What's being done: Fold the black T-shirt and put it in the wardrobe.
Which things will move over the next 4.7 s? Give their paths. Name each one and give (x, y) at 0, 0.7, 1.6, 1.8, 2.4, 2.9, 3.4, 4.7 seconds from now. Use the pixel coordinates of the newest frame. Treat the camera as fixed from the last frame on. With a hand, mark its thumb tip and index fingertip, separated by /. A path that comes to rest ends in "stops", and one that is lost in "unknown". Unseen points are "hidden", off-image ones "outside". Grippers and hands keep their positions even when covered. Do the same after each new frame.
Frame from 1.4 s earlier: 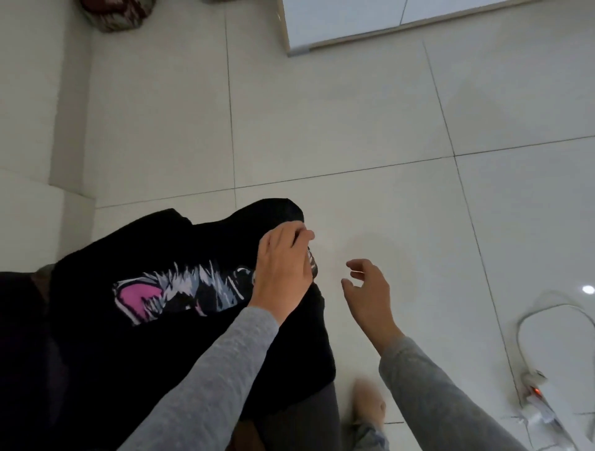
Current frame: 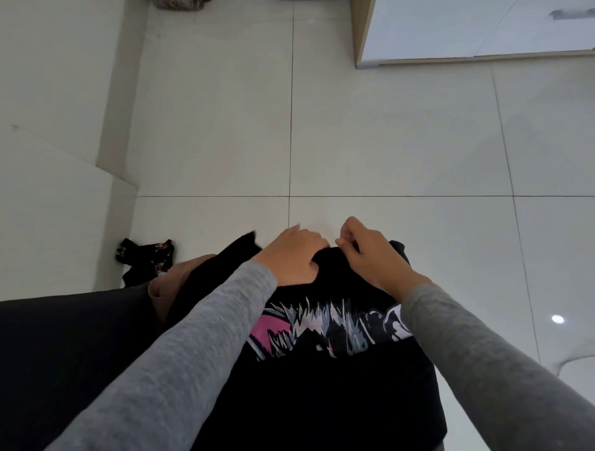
black printed T-shirt: (316, 353) (311, 356) (321, 381) (321, 382) (315, 387) (313, 386) (309, 383) (309, 382)
left hand: (314, 260)/(330, 250) (235, 248)/(231, 243) (218, 369)/(214, 348) (229, 420)/(221, 393) (234, 450)/(210, 428) (187, 397)/(181, 401) (204, 441)/(213, 441) (179, 406)/(168, 395)
right hand: (339, 239)/(343, 241) (407, 267)/(413, 273) (471, 322)/(473, 312) (473, 338)/(476, 328) (420, 385)/(423, 361) (292, 404)/(302, 411) (297, 407)/(312, 379) (294, 392)/(306, 359)

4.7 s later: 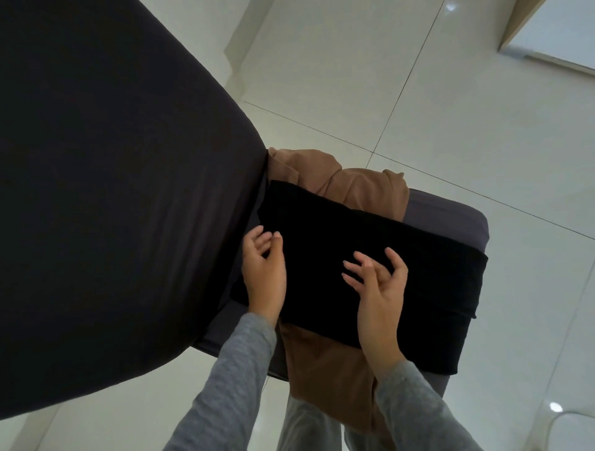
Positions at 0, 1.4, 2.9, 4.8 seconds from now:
left hand: (276, 234)/(267, 226) (420, 286)/(412, 254) (498, 288)/(481, 269) unknown
right hand: (369, 261)/(385, 246) (455, 295)/(475, 272) (483, 315)/(493, 312) unknown

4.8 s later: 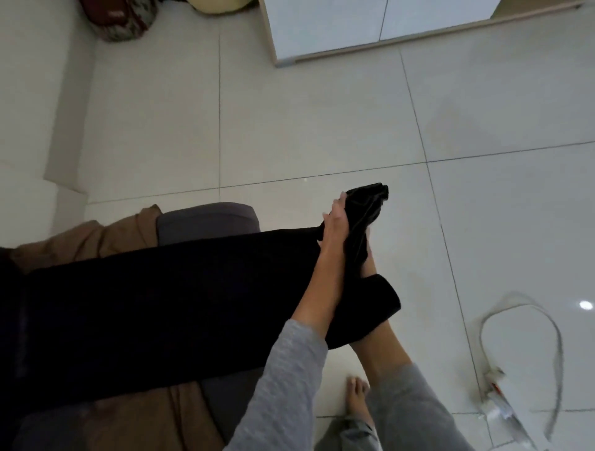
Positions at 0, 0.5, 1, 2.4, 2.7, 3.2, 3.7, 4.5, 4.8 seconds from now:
black printed T-shirt: hidden hidden (98, 308) (120, 326) (120, 326) (120, 326) (120, 326) (18, 362) outside

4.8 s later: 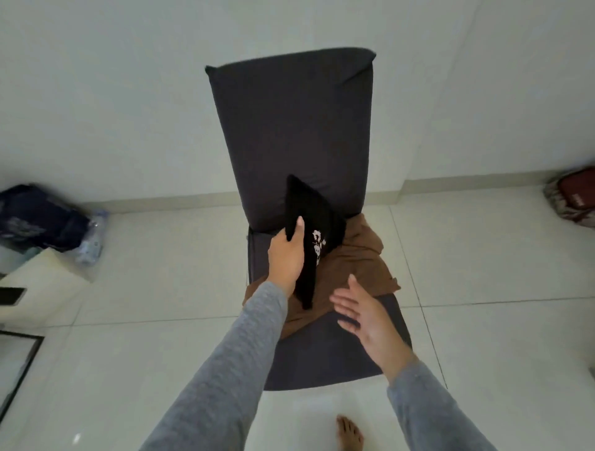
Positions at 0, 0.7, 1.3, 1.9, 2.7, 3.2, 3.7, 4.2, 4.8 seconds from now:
black printed T-shirt: (314, 237) (501, 236) hidden hidden hidden hidden hidden hidden hidden
left hand: (302, 216)/(311, 229) (514, 169)/(529, 190) unknown
right hand: (348, 279)/(330, 292) outside/(585, 228) unknown

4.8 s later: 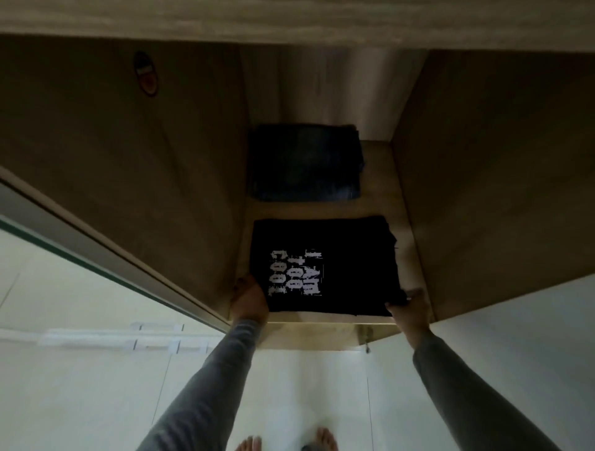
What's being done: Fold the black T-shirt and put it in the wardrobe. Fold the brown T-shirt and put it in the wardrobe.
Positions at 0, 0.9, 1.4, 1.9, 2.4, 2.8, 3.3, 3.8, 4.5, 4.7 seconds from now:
black printed T-shirt: (325, 266) (321, 279) (321, 279) (321, 279) (321, 279) (321, 279) hidden hidden hidden hidden
left hand: (253, 292)/(248, 276) (277, 282)/(264, 257) (278, 285)/(262, 256) (279, 273)/(255, 239) outside/(69, 347) unknown
right hand: (372, 305)/(393, 300) (333, 280)/(345, 264) (334, 282)/(344, 261) (353, 273)/(361, 242) (327, 414)/(348, 297) unknown

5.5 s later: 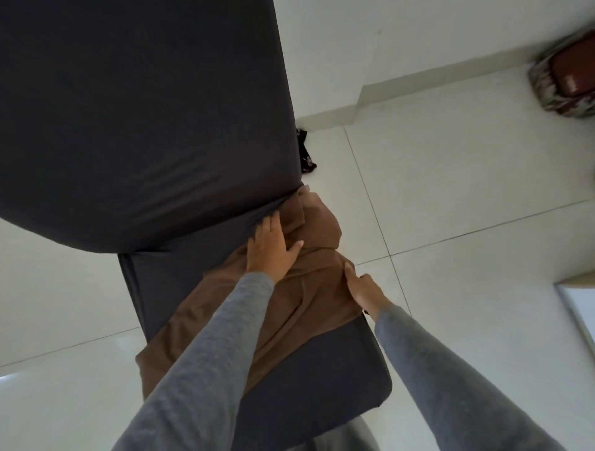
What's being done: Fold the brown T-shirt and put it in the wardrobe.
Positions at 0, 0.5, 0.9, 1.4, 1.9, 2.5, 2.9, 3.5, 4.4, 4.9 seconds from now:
brown T-shirt: (274, 307) (275, 295) (69, 417) hidden hidden hidden hidden hidden hidden hidden
left hand: (301, 238)/(274, 209) (276, 224)/(270, 218) (31, 258)/(44, 215) unknown
right hand: (345, 262)/(359, 278) (354, 247)/(360, 240) (226, 172)/(225, 191) unknown

